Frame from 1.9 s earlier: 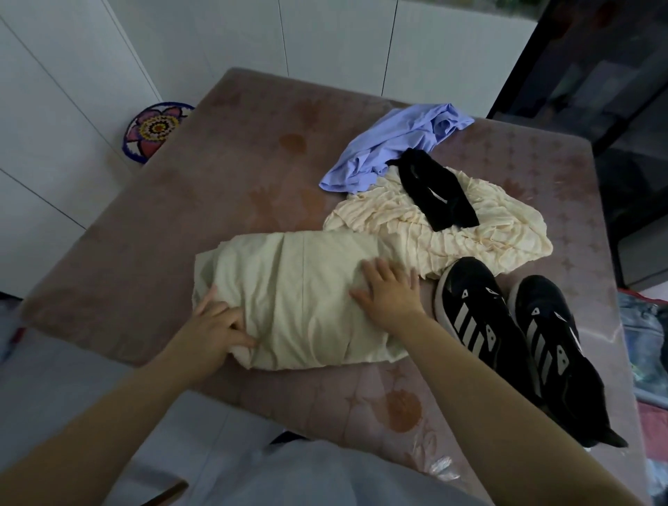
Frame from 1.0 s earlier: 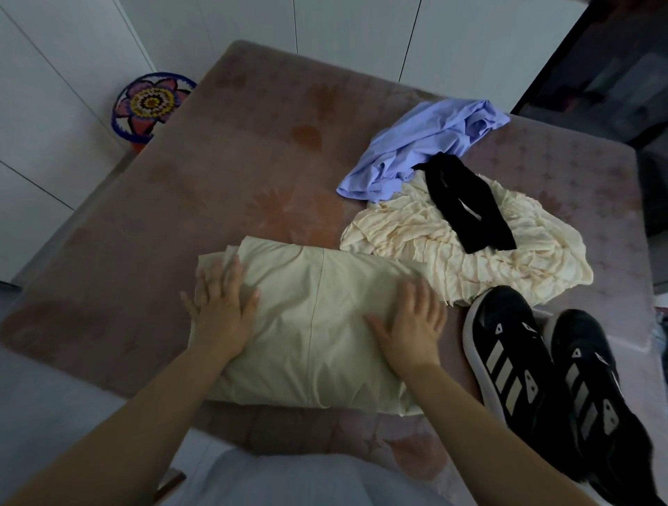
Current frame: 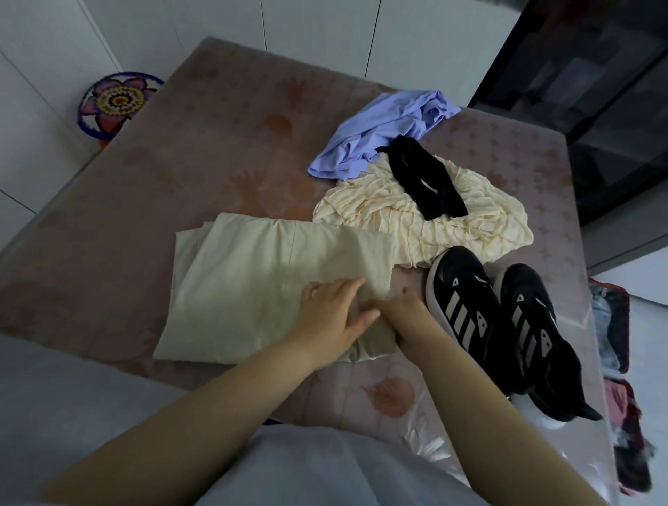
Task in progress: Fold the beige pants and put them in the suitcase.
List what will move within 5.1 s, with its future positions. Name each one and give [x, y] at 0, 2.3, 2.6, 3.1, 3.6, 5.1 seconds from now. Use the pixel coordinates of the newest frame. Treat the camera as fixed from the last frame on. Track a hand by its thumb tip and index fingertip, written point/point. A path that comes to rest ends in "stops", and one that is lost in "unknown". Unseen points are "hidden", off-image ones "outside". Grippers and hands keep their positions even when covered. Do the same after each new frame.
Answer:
beige pants: [280, 290] [306, 241] [304, 272] [309, 271] [314, 255] [344, 264]
left hand: [380, 310]/[364, 269] [276, 291]/[253, 268] [250, 370]/[267, 285] [258, 242]/[258, 259] [270, 209]/[256, 219] [336, 243]/[345, 211]
right hand: [360, 303]/[379, 291] [291, 295]/[284, 267] [288, 351]/[270, 322] [369, 376]/[342, 299] [377, 262]/[373, 275] [341, 263]/[401, 203]

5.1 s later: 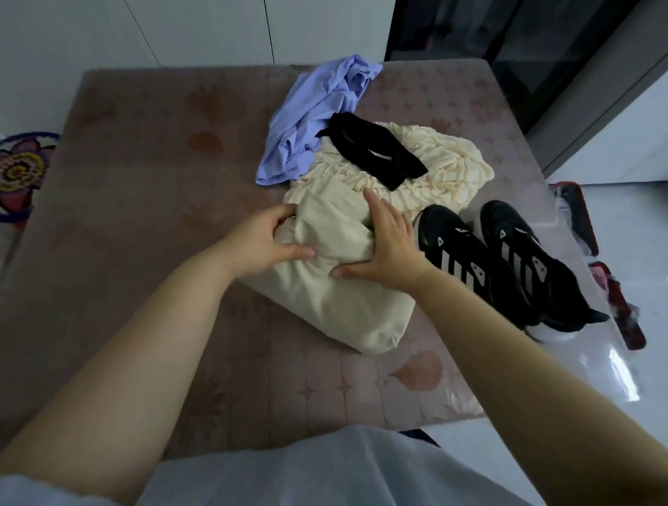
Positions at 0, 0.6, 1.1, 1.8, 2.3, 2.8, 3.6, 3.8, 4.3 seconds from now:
beige pants: [332, 269] [664, 306] outside outside [625, 313] [598, 308] [586, 311] [594, 310] [599, 311]
left hand: [317, 252]/[313, 216] outside/[569, 180] outside outside [604, 312]/[594, 304] [600, 328]/[600, 305] [573, 329]/[588, 303] [579, 331]/[589, 304] [652, 322]/[649, 298]
right hand: [330, 270]/[364, 187] outside outside outside [633, 318]/[627, 320] [600, 317]/[595, 323] [585, 320]/[592, 302] [594, 326]/[601, 306] outside

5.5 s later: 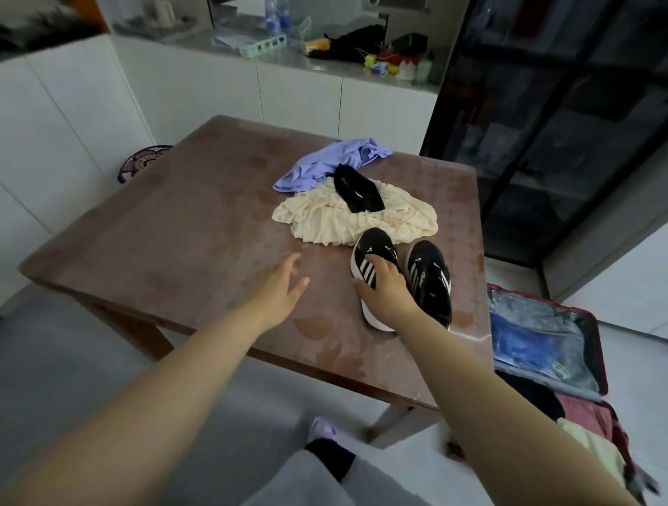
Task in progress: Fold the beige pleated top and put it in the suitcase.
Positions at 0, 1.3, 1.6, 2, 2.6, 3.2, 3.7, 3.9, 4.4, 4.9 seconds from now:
beige pleated top with black collar: [355, 211] [347, 188] [342, 192] [338, 188] [343, 201] [323, 182] [318, 171] [296, 172] [263, 146] [266, 207]
left hand: [307, 274]/[298, 248] [311, 201]/[311, 202] [308, 199]/[306, 198] [313, 200]/[320, 173] [310, 199]/[316, 197] [330, 195]/[322, 184] [279, 130]/[280, 135] [268, 113]/[270, 125] [186, 85]/[221, 102] [243, 151]/[240, 137]
right hand: [355, 280]/[367, 254] [338, 205]/[334, 196] [350, 210]/[348, 205] [345, 207]/[342, 203] [332, 215]/[355, 198] [339, 130]/[336, 134] [370, 142]/[368, 123] [359, 155]/[365, 154] [311, 111]/[315, 116] [318, 165]/[334, 179]

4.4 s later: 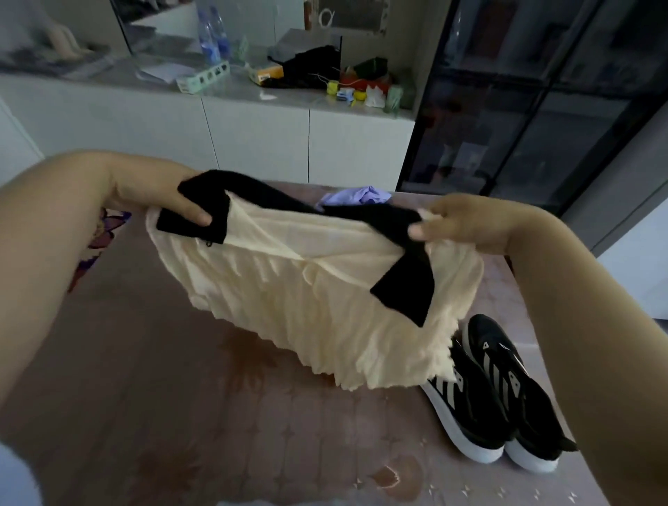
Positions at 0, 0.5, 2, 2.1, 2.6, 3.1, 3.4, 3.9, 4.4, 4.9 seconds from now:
beige pleated top with black collar: [324, 287] [300, 327] [313, 323] [315, 325] [309, 323] [310, 306] [312, 306] [302, 305] [293, 341] [289, 329]
left hand: [200, 232]/[231, 215] [245, 249]/[238, 232] [230, 299]/[211, 289] [231, 298]/[203, 277] [208, 302]/[217, 288] [262, 309]/[268, 303] [281, 376]/[285, 323] [240, 292]/[244, 296] [243, 408]/[251, 353] [198, 354]/[203, 337]
right hand: [397, 234]/[382, 225] [358, 259]/[376, 270] [423, 280]/[424, 276] [444, 285]/[450, 266] [351, 372]/[354, 372] [353, 338]/[347, 317] [356, 352]/[349, 322] [392, 306]/[388, 309] [315, 411]/[334, 369] [395, 335]/[387, 321]

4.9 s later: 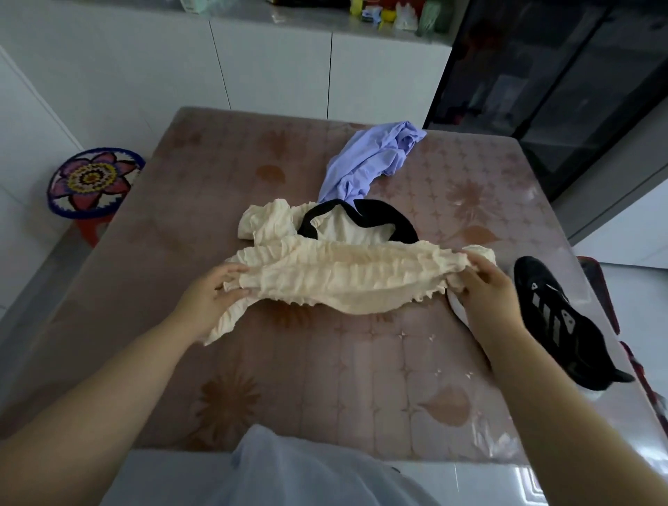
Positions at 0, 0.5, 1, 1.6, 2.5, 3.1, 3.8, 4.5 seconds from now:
beige pleated top with black collar: [344, 266] [351, 321] [352, 327] [347, 317] [345, 283] [343, 278] [353, 271] [342, 269]
left hand: [250, 291]/[255, 274] [255, 379]/[253, 380] [270, 308]/[264, 292] [319, 210]/[315, 188] [297, 177]/[285, 152] [261, 201]/[257, 218] [348, 264]/[354, 243] [295, 206]/[318, 182]
right hand: [456, 271]/[448, 257] [474, 374]/[456, 371] [437, 300]/[442, 314] [411, 229]/[423, 218] [399, 213]/[397, 196] [333, 334]/[319, 307] [351, 240]/[361, 236] [347, 223]/[344, 225]

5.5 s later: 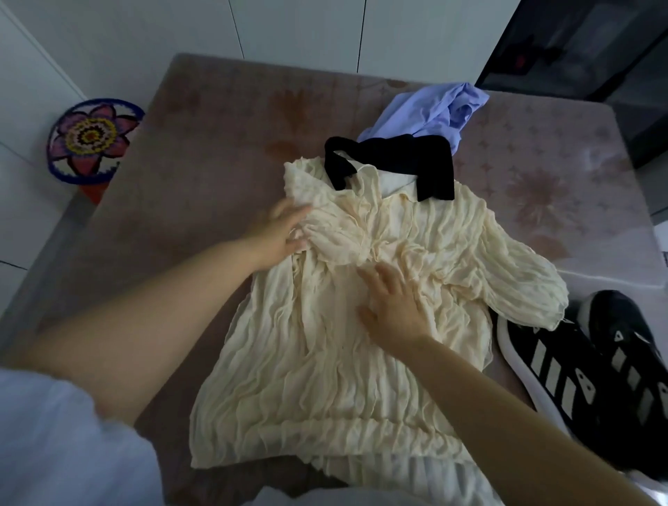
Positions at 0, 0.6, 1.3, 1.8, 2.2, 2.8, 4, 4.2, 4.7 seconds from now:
beige pleated top with black collar: [350, 308] [362, 315] [378, 316] [380, 310] [370, 313] [373, 307] [364, 359] [372, 372] [364, 358]
left hand: [307, 239]/[311, 202] [238, 245]/[234, 229] [390, 261]/[395, 220] [512, 264]/[470, 228] [394, 257]/[381, 211] [395, 277]/[393, 239] [223, 445]/[234, 434] [222, 437]/[231, 418] [268, 465]/[273, 427]
right hand: [362, 301]/[360, 261] [324, 388]/[322, 336] [543, 272]/[548, 271] [473, 237]/[476, 193] [463, 246]/[467, 215] [431, 229]/[440, 205] [500, 500]/[523, 454] outside [431, 491]/[423, 460]

